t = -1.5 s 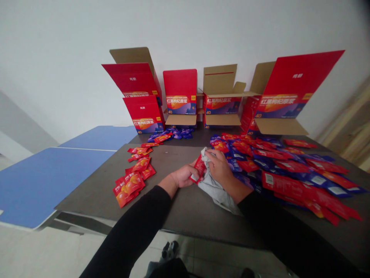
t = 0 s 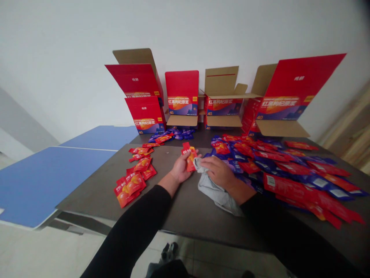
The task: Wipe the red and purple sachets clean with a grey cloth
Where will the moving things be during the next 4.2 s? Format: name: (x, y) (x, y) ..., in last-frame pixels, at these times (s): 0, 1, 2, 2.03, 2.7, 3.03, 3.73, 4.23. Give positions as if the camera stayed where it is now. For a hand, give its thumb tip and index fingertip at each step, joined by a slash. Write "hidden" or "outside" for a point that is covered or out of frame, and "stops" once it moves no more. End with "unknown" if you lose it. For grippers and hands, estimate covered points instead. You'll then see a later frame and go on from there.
red sachet: (190, 158) (199, 171) (197, 168) (197, 168) (199, 171) (194, 165) (212, 154) (222, 148)
left hand: (191, 152)/(198, 151) (199, 158)/(209, 167) (192, 151)/(204, 164) (193, 151)/(204, 164) (203, 176)/(207, 167) (197, 168)/(201, 159) unknown
right hand: (208, 168)/(197, 165) (214, 159)/(205, 154) (201, 169)/(192, 166) (202, 168)/(193, 165) (214, 161)/(206, 153) (213, 161)/(205, 155) (206, 166)/(197, 163) (205, 166)/(196, 163)

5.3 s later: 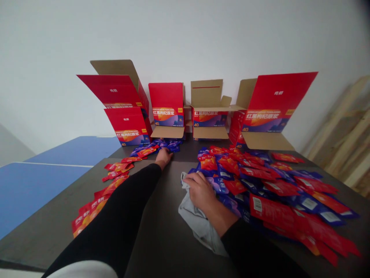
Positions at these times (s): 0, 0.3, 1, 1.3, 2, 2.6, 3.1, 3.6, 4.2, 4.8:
grey cloth: (198, 220) (196, 219) (197, 220) (197, 219) (199, 219) (197, 229) (200, 219) (204, 213) (200, 219) (202, 219)
purple sachet: (172, 150) (174, 148) (177, 155) (176, 166) (175, 175) (180, 174) (185, 187) (183, 178) (174, 174) (182, 190)
left hand: (172, 155)/(169, 152) (174, 152)/(171, 149) (174, 160)/(175, 159) (170, 173)/(172, 172) (176, 180)/(170, 170) (177, 171)/(186, 180) (184, 175)/(191, 184) (181, 174)/(188, 176) (178, 172)/(179, 168) (182, 173)/(187, 175)
right hand: (192, 186)/(180, 182) (192, 186)/(181, 182) (192, 186)/(181, 181) (192, 185)/(180, 180) (194, 183)/(183, 174) (181, 198)/(169, 198) (196, 183)/(184, 176) (205, 174)/(198, 164) (198, 184)/(185, 178) (190, 184)/(181, 181)

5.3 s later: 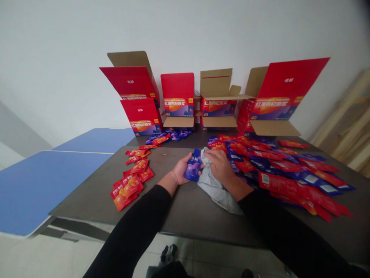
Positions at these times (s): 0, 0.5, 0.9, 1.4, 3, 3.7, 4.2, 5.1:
grey cloth: (216, 191) (211, 200) (211, 196) (213, 193) (212, 197) stops
purple sachet: (194, 166) (195, 164) (195, 175) (191, 167) hidden hidden hidden hidden
red sachet: (139, 166) (139, 166) (139, 166) (139, 166) (139, 166) (139, 166) (165, 150) (194, 157)
left hand: (192, 153)/(202, 159) (190, 151)/(204, 162) (198, 157)/(204, 165) (195, 167)/(199, 158) (206, 145)/(204, 148) (148, 169)/(138, 165) (167, 152)/(170, 153) (188, 154)/(202, 160)
right hand: (211, 162)/(201, 156) (194, 176)/(186, 175) (206, 166)/(195, 158) (210, 162)/(203, 154) (200, 173)/(194, 174) (201, 173)/(194, 175) (202, 171)/(194, 170) (194, 176)/(185, 176)

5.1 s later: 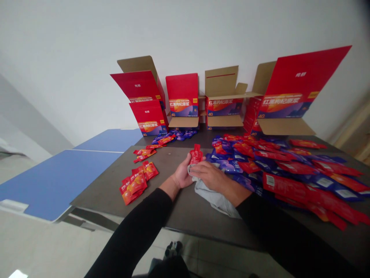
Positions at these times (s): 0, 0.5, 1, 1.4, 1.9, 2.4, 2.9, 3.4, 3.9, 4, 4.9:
grey cloth: (214, 198) (215, 194) (218, 192) (216, 198) (220, 191) (214, 201) (214, 196) (219, 191) (216, 192) (214, 194) (217, 196)
red sachet: (196, 157) (198, 170) (195, 161) (192, 158) (197, 166) (194, 162) (195, 172) (198, 168) (189, 156) (191, 158) (197, 166)
left hand: (191, 154)/(204, 159) (199, 158)/(208, 165) (191, 153)/(203, 157) (188, 152)/(201, 155) (194, 156)/(206, 162) (192, 155)/(201, 162) (193, 153)/(203, 167) (197, 158)/(206, 164) (192, 156)/(191, 149) (192, 156)/(193, 149) (199, 159)/(204, 157)
right hand: (196, 175)/(188, 175) (212, 163)/(201, 156) (216, 162)/(205, 155) (203, 174)/(194, 176) (216, 161)/(206, 157) (196, 180)/(188, 180) (206, 166)/(195, 161) (218, 159)/(210, 151) (216, 163)/(205, 155) (211, 167)/(199, 163) (211, 166)/(200, 162)

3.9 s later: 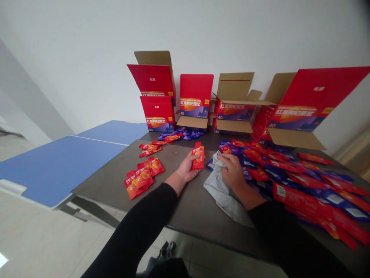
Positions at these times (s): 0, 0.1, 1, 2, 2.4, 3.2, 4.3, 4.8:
grey cloth: (223, 196) (222, 198) (223, 200) (220, 205) (222, 200) (221, 198) (218, 200) (218, 201)
red sachet: (198, 157) (200, 158) (206, 168) (205, 162) (206, 173) (197, 164) hidden (229, 156)
left hand: (201, 157)/(200, 150) (201, 157)/(203, 150) (209, 160)/(214, 159) (200, 153)/(210, 165) (213, 167)/(215, 169) (201, 163)/(207, 157) unknown
right hand: (225, 166)/(215, 157) (220, 170)/(208, 164) (220, 169)/(208, 164) (205, 178)/(195, 175) (220, 166)/(210, 156) (218, 166)/(210, 160) (211, 169)/(207, 167) (213, 169)/(205, 164)

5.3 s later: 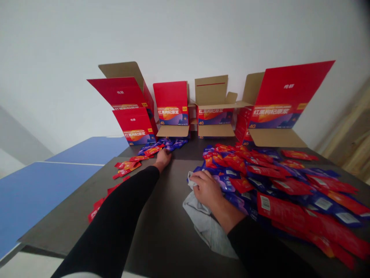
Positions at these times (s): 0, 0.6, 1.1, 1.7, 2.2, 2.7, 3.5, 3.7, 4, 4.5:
grey cloth: (205, 223) (204, 221) (203, 221) (204, 218) (206, 228) (207, 230) (212, 213) (203, 235) (203, 236) (209, 220)
purple sachet: hidden (180, 144) (181, 144) (180, 174) (183, 180) (186, 177) (187, 183) (184, 180) (186, 180) (189, 190)
left hand: (172, 154)/(170, 152) (183, 147)/(176, 144) (184, 148)/(176, 143) (177, 173)/(186, 172) (179, 171)/(188, 178) (183, 169)/(195, 173) (184, 171)/(195, 174) (181, 169)/(191, 180) (181, 169)/(190, 182) (188, 172)/(197, 183)
right hand: (197, 186)/(188, 180) (198, 188)/(188, 181) (197, 186)/(187, 181) (199, 182)/(188, 171) (192, 194)/(181, 189) (191, 196)/(180, 197) (211, 177)/(200, 168) (189, 201)/(177, 201) (187, 200)/(177, 200) (204, 180)/(194, 173)

